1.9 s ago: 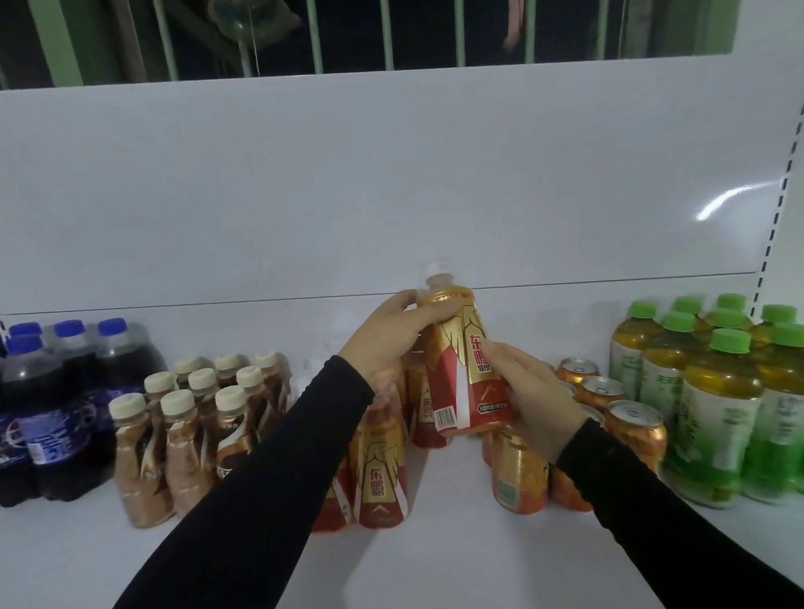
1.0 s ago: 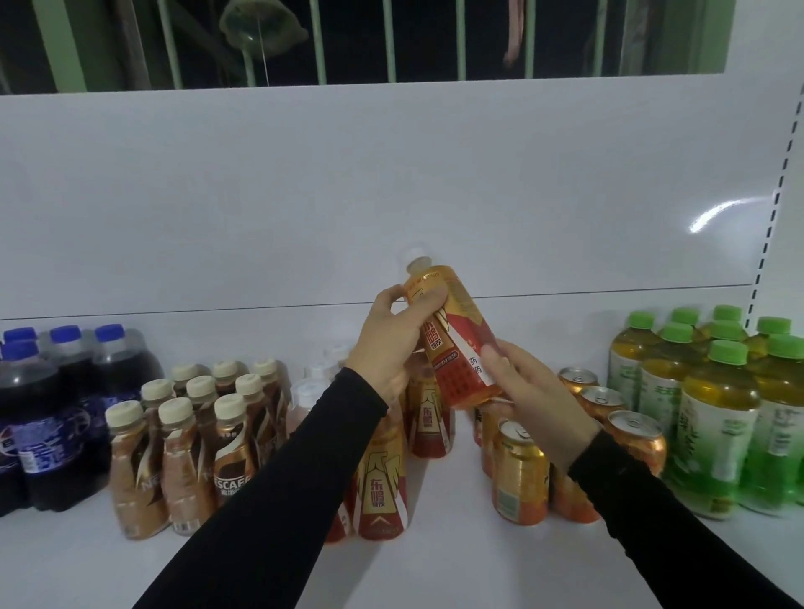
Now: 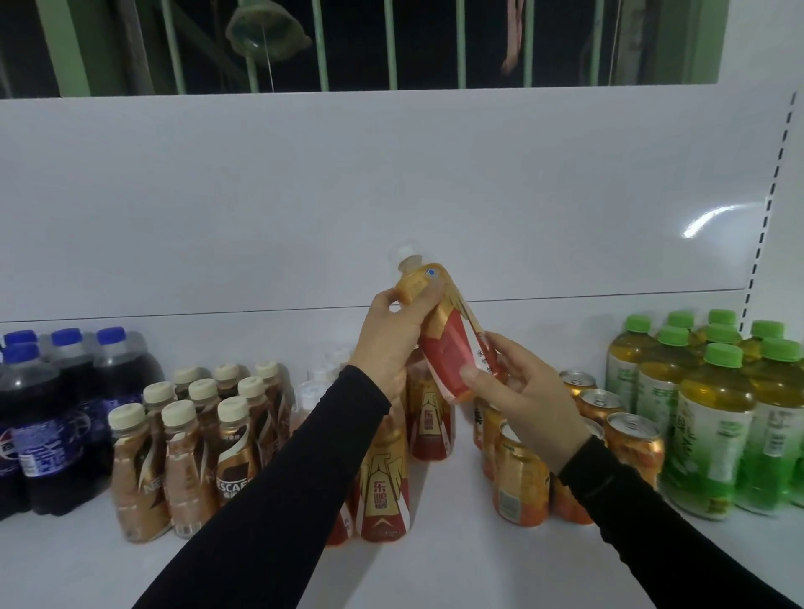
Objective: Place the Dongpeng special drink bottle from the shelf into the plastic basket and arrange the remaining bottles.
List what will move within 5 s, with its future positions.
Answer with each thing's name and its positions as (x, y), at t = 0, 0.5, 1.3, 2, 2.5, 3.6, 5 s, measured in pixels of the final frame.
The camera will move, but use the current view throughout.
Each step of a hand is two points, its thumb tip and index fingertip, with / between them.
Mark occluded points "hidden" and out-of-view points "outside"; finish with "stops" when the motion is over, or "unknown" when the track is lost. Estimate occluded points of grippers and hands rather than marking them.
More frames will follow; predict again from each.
gold and red Dongpeng drink bottle: (446, 326) (449, 321) (456, 312) (450, 319) (462, 332) (446, 379) (429, 427)
left hand: (438, 279)/(415, 285) (458, 290)/(405, 277) (451, 279)/(439, 293) (451, 282)/(439, 295) (463, 301)/(454, 273) (454, 321)/(452, 297) (352, 355)/(336, 342)
right hand: (467, 365)/(471, 333) (447, 372)/(466, 331) (462, 363)/(481, 289) (474, 326)/(476, 297) (455, 376)/(473, 323) (444, 405)/(448, 357) (459, 412)/(478, 388)

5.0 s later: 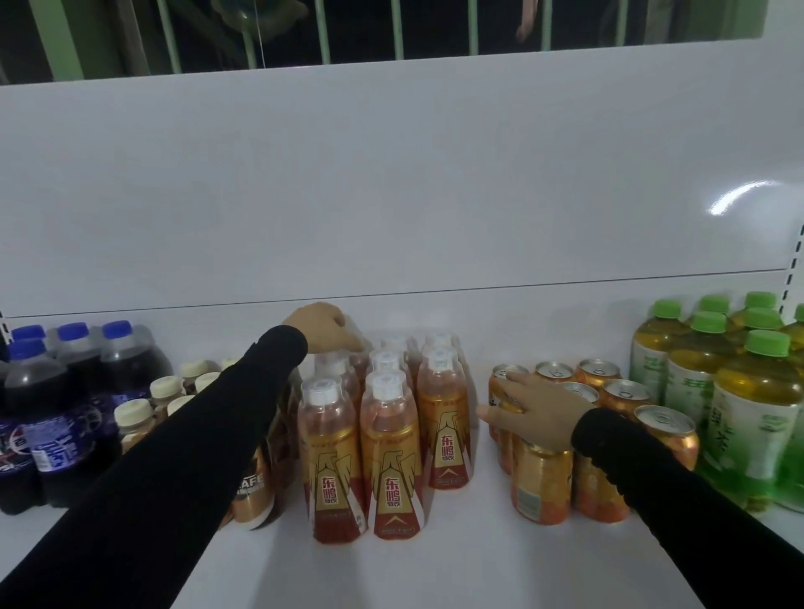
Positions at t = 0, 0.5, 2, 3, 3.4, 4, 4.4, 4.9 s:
gold and red Dongpeng drink bottle: (352, 367) (352, 358) (433, 294) (440, 291) (442, 291) (435, 291) (440, 296) (444, 294)
left hand: (361, 346)/(344, 333) (362, 325)/(342, 334) (389, 219)/(383, 218) (419, 246)/(417, 257) (421, 249)/(409, 253) (419, 250)/(408, 260) (429, 258)/(405, 258) (451, 264)/(400, 247)
right hand: (474, 406)/(493, 379) (474, 405)/(497, 391) (486, 320)/(464, 309) (501, 310)/(470, 312) (497, 316)/(473, 306) (482, 329)/(475, 298) (460, 338)/(470, 293) (487, 318)/(471, 311)

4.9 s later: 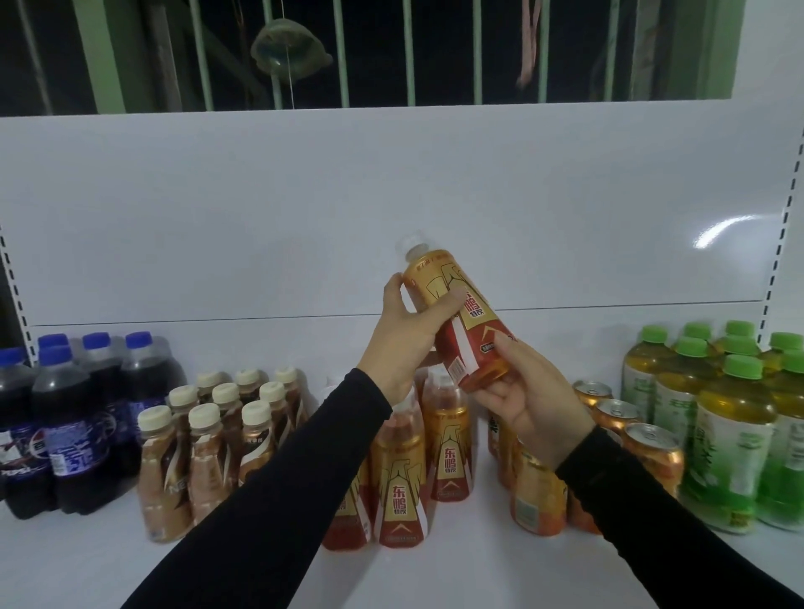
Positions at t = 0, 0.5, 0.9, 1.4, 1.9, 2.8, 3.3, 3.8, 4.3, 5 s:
gold and red Dongpeng drink bottle: (452, 314) (460, 313) (461, 309) (473, 308) (496, 334) (432, 290) (339, 306) (358, 363) (358, 383) hidden
left hand: (460, 287)/(412, 271) (444, 264)/(444, 287) (442, 260)/(441, 292) (483, 315)/(450, 256) (493, 359)/(486, 299) (400, 216)/(388, 219) (346, 250)/(330, 238) (369, 330)/(357, 318) (366, 368)/(355, 371) (418, 361)/(393, 359)
right hand: (492, 336)/(477, 331) (447, 370)/(480, 271) (446, 359)/(477, 264) (483, 339)/(479, 308) (491, 379)/(516, 319) (467, 327)/(478, 284) (477, 402)/(495, 367) (470, 416)/(494, 397) (474, 415)/(496, 393) (477, 420)/(498, 391)

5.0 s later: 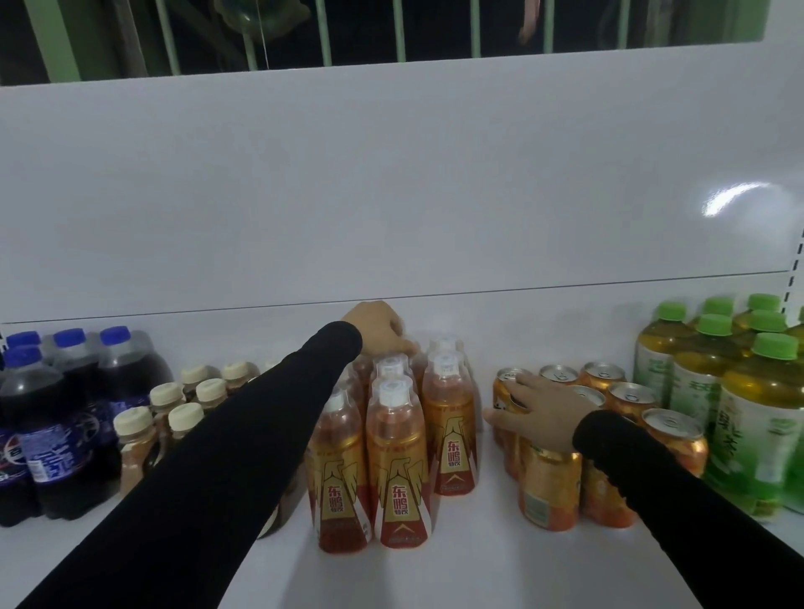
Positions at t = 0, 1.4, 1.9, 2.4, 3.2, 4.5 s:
gold and red Dongpeng drink bottle: (397, 358) (461, 314) (453, 329) (478, 324) (476, 328) (506, 313)
left hand: (417, 349)/(390, 348) (425, 216)/(428, 231) (450, 275)/(427, 276) (468, 284)/(449, 283) (475, 290)/(441, 283) (500, 263)/(504, 286)
right hand: (482, 410)/(503, 377) (474, 359)/(465, 342) (486, 367)/(482, 330) (528, 341)/(489, 336) (525, 341)/(487, 336) (485, 370)/(517, 269)

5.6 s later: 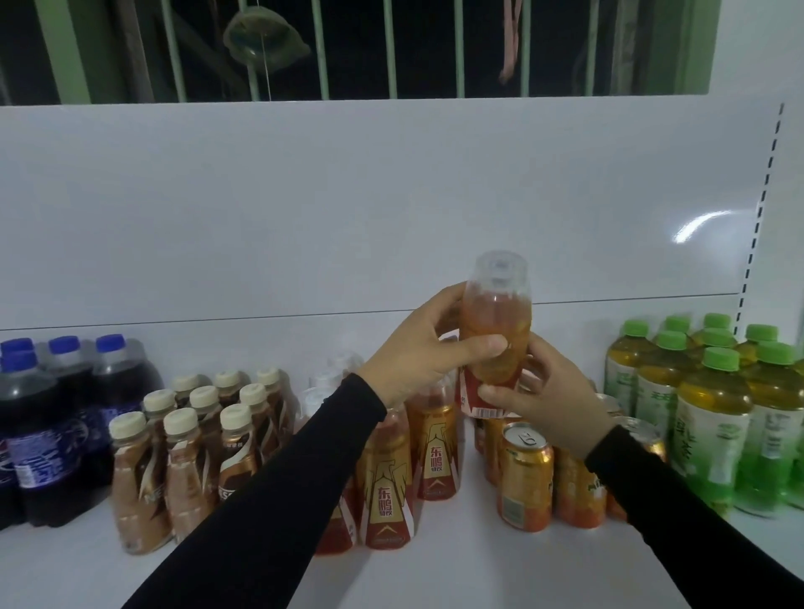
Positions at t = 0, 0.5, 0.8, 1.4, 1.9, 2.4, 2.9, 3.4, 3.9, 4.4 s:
gold and red Dongpeng drink bottle: (494, 337) (488, 344) (476, 326) (384, 275) (384, 329) (386, 362) (385, 364) hidden hidden hidden
gold and red Dongpeng drink bottle: hidden hidden hidden (429, 359) (429, 359) (429, 359) (429, 359) (433, 361) (467, 311) (471, 316)
left hand: (503, 338)/(487, 290) (490, 363)/(481, 295) (451, 289)/(441, 260) (385, 211)/(374, 208) (390, 277)/(383, 276) (395, 352)/(391, 332) (398, 347)/(392, 345) (451, 357)/(433, 351) (469, 232)/(453, 242) (465, 258)/(467, 258)
right hand: (478, 389)/(489, 337) (488, 393)/(508, 330) (473, 371)/(492, 310) (456, 363)/(468, 324) (468, 404)/(486, 381) (468, 406)/(486, 382) (468, 406)/(486, 385) (467, 400)/(486, 387) (471, 360)/(491, 322) (486, 357)/(467, 346)

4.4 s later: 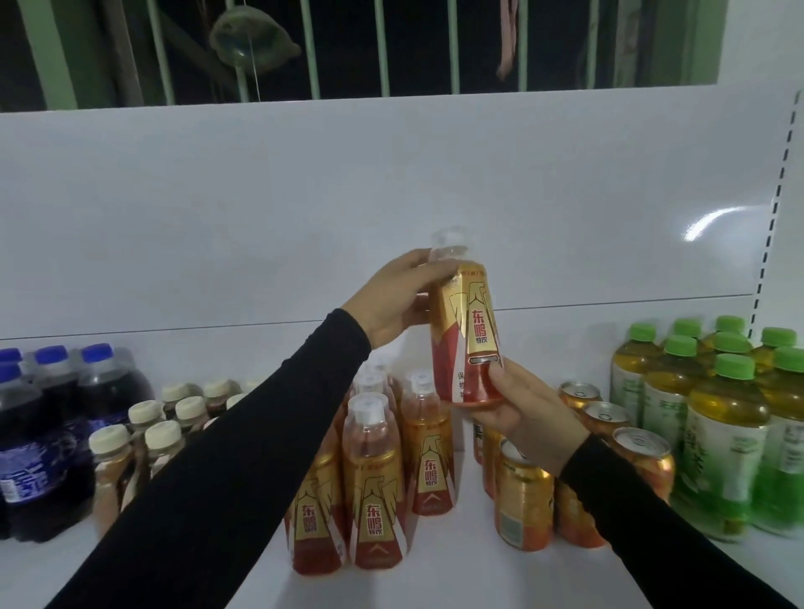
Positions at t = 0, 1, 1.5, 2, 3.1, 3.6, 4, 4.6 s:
gold and red Dongpeng drink bottle: (464, 323) (457, 310) (451, 311) (449, 319) (463, 306) (453, 291) (457, 293) (465, 314)
left hand: (456, 261)/(460, 261) (454, 259)/(443, 258) (442, 256)/(435, 260) (436, 256)/(439, 264) (450, 255)/(435, 258) (434, 232)/(446, 265) (434, 236)/(442, 272) (466, 289)/(455, 256)
right hand: (479, 367)/(461, 354) (475, 361)/(469, 333) (474, 360)/(476, 333) (475, 365)/(467, 344) (481, 356)/(478, 322) (445, 372)/(489, 272) (443, 350)/(482, 252) (468, 357)/(469, 326)

